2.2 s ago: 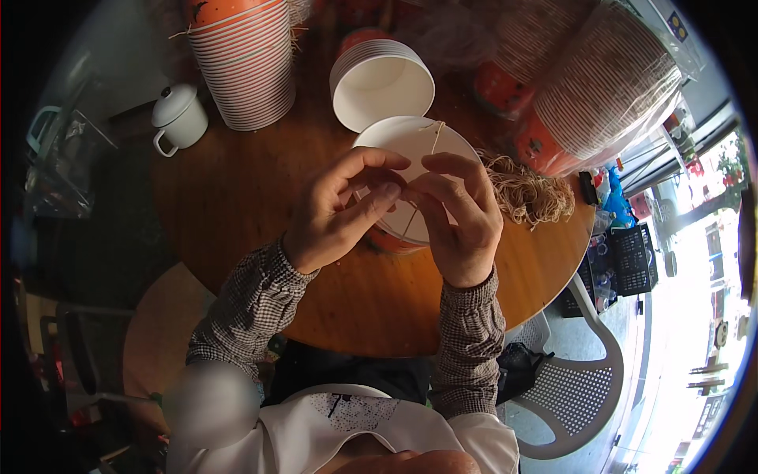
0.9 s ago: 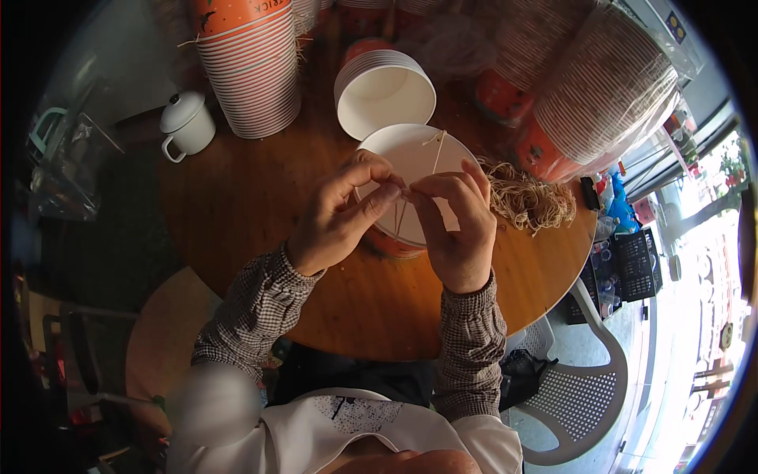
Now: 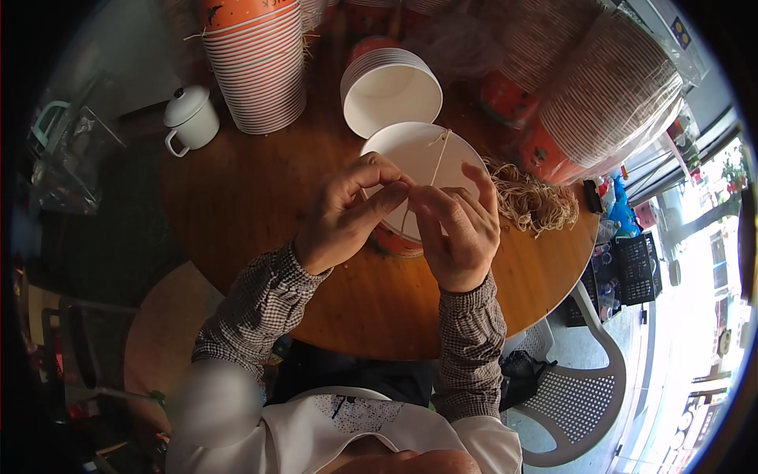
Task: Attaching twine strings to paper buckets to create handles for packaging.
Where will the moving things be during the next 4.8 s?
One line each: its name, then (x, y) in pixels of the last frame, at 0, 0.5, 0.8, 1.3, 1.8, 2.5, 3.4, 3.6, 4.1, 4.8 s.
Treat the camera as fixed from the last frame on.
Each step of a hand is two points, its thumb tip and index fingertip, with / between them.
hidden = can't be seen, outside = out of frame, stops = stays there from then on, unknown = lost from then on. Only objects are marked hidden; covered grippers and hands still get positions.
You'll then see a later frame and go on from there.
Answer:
orange paper bucket: (419, 173) (422, 175) (421, 171) (419, 175) (421, 182) (413, 185) (433, 186) (426, 180) (400, 170) (366, 97)
twine string: (434, 177) (438, 174) (438, 175) (432, 192) (439, 193) (432, 195) (487, 181) (487, 177) (444, 183) hidden
left hand: (408, 193)/(412, 185) (414, 206)/(416, 192) (413, 217)/(425, 193) (409, 206)/(414, 206) (399, 222)/(399, 218) (400, 192)/(401, 185) (414, 233)/(408, 234) (422, 232)/(419, 232) (382, 203)/(380, 198) (274, 97)/(271, 93)
right hand: (422, 199)/(419, 186) (438, 188)/(437, 189) (434, 192)/(433, 186) (440, 194)/(445, 187) (452, 185)/(458, 182) (442, 199)/(455, 180) (515, 169)/(519, 163) (506, 164)/(511, 160) (466, 180)/(463, 166) (455, 172)/(478, 137)

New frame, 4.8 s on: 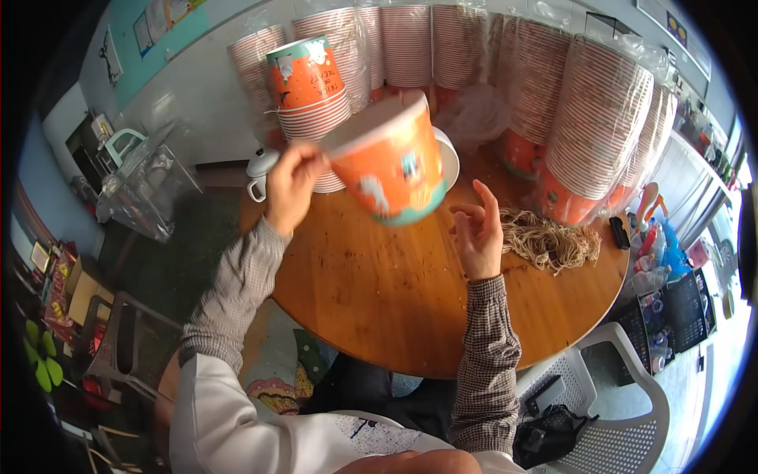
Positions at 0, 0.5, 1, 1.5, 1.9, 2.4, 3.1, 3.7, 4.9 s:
orange paper bucket: (388, 160) (296, 38) (311, 62) (318, 82) stops
orange paper bucket: (448, 160) (448, 160) (448, 160) (448, 160) (419, 163) (420, 166) (440, 163) (429, 168) (434, 194)
left hand: (326, 158)/(325, 156) (265, 68)/(270, 69) (273, 40)/(258, 31) (321, 93)/(319, 72) (389, 169)/(379, 162) (385, 175)/(381, 165) (405, 179)/(398, 168) (397, 179)/(390, 172) (393, 202)/(382, 187)
right hand: (462, 213)/(478, 183) (445, 226)/(455, 196) (442, 234)/(447, 204) (455, 226)/(458, 212) (463, 226)/(463, 221) (499, 215)/(501, 211) (471, 210)/(485, 189) (458, 186)/(465, 182) (525, 233)/(526, 230)

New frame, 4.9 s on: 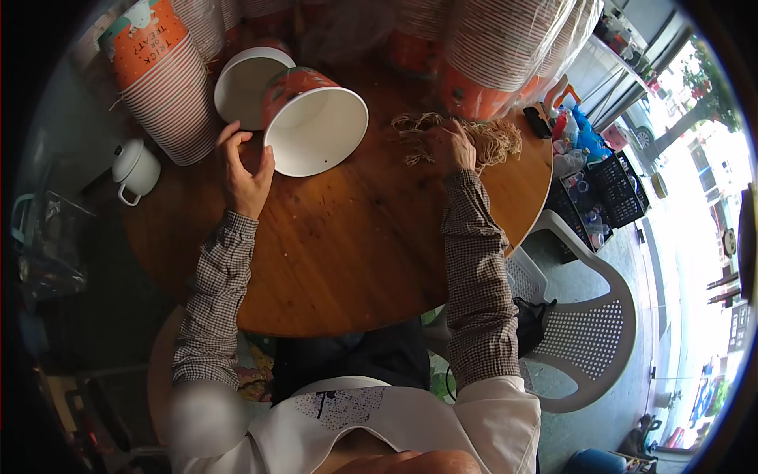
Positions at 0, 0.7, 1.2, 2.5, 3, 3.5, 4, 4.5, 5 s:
orange paper bucket: (313, 122) (288, 130) (289, 133) (297, 131) (314, 130) (326, 128) (333, 127) (328, 127) (298, 131)
twine string: hidden (428, 138) (434, 132) (354, 170) (354, 170) (353, 171) (356, 171) (359, 171) (373, 159)
left hand: (269, 146)/(251, 133) (324, 180)/(313, 166) (319, 181)/(309, 170) (335, 173)/(331, 172) (334, 175)/(330, 172) (333, 175)/(328, 171) (336, 175)/(334, 168) (335, 176)/(335, 170) (342, 173)/(333, 144)
right hand: (432, 138)/(431, 134) (428, 138)/(429, 136) (428, 129)/(429, 125) (349, 178)/(351, 168) (354, 176)/(354, 168) (352, 176)/(353, 170) (353, 172)/(353, 166) (356, 176)/(353, 169) (381, 136)/(374, 137)

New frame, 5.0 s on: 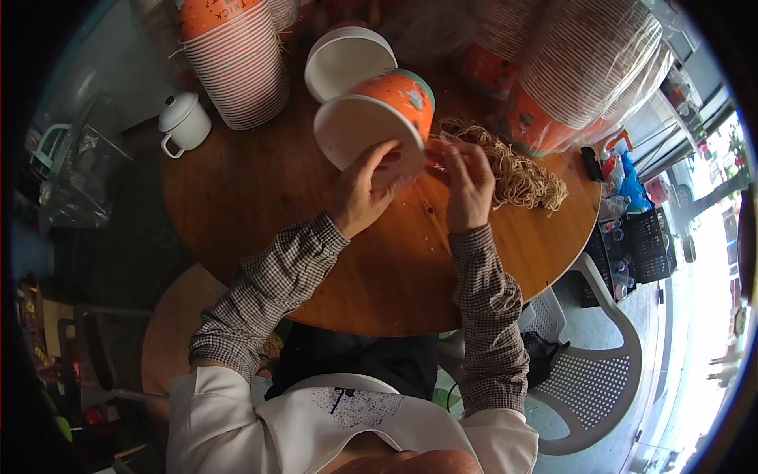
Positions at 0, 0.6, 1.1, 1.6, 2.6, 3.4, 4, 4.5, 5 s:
orange paper bucket: (374, 122) (384, 123) (385, 123) (382, 125) (360, 122) (346, 122) (359, 114) (362, 121) (360, 121)
twine string: (441, 168) (457, 173) (459, 175) (457, 174) (396, 163) (455, 188) (422, 178) (418, 188) (417, 176)
left hand: (406, 174)/(403, 143) (388, 177)/(382, 146) (391, 180)/(389, 151) (384, 173)/(390, 165) (371, 163)/(366, 163) (397, 179)/(398, 177) (389, 164)/(390, 158) (397, 177)/(396, 172) (397, 171)/(399, 168)
right hand: (453, 146)/(446, 146) (402, 168)/(401, 169) (403, 167)/(404, 167) (401, 170)/(406, 169) (439, 165)/(437, 150) (395, 182)/(395, 175) (404, 184)/(403, 178) (422, 167)/(428, 159) (411, 177)/(413, 170)

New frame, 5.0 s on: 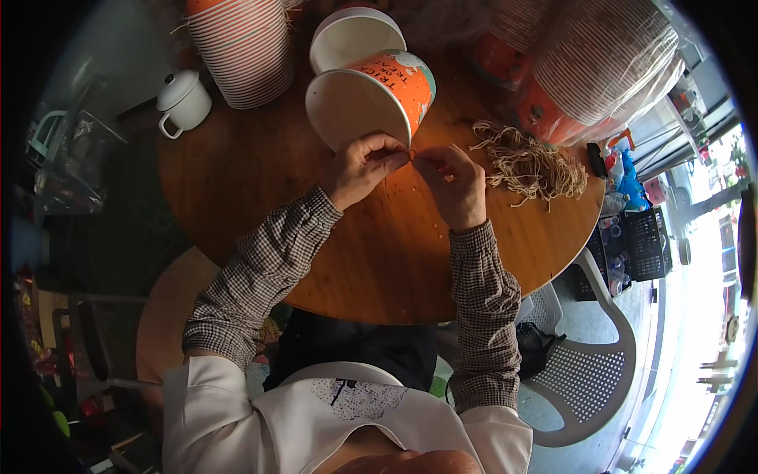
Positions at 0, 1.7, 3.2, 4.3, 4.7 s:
twine string: (426, 162) (437, 172) (421, 160) (421, 150) (412, 148)
left hand: (406, 156)/(408, 153) (404, 151)/(405, 146) (400, 148)/(408, 153) (395, 139)/(399, 145) (404, 152)/(414, 128)
right hand: (420, 162)/(422, 156) (416, 161)/(422, 156) (418, 160)/(420, 152) (440, 151)/(442, 151) (434, 153)/(431, 149)

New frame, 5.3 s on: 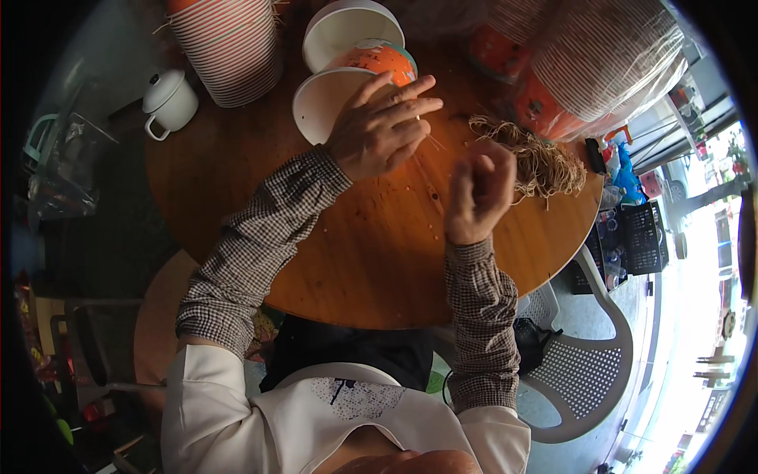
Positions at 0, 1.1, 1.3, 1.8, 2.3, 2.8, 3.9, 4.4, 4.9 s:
orange paper bucket: (353, 95) (359, 138) (358, 151) (363, 186) (366, 191) (355, 119) (355, 102) stops
twine string: (435, 142) (446, 76) (428, 99) (399, 90) (400, 144) (468, 47) (359, 126) (368, 126) (368, 127)
left hand: (419, 134)/(417, 130) (373, 60)/(368, 52) (368, 56)/(365, 51) (372, 113)/(371, 109) (402, 114)/(391, 109) (327, 48)/(326, 36) (397, 165)/(409, 172) (397, 167)/(402, 174) (387, 151)/(392, 177)
right hand: (468, 158)/(480, 144) (492, 89)/(500, 73) (477, 35)/(480, 16) (419, 15)/(414, 3) (415, 26)/(408, 10) (637, 101)/(623, 48) (436, 139)/(433, 129) (413, 161)/(408, 154) (408, 169)/(407, 163)

